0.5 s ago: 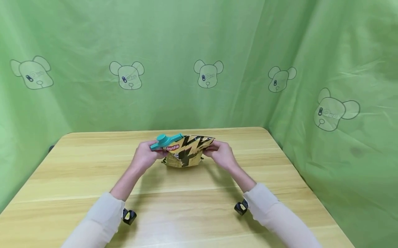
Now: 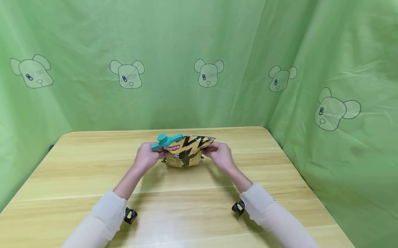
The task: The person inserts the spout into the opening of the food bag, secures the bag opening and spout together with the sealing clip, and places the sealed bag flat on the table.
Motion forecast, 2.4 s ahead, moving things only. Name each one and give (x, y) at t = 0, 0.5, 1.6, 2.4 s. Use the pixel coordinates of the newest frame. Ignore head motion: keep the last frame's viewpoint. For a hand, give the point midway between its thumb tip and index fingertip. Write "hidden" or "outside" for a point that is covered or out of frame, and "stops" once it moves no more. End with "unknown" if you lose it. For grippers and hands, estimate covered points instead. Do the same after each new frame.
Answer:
yellow and black snack bag with teal spout clip: (184, 151) (184, 152) (185, 156) (185, 162)
left hand: (178, 152) (177, 152) (177, 156) (177, 161)
right hand: (212, 150) (211, 151) (213, 153) (213, 159)

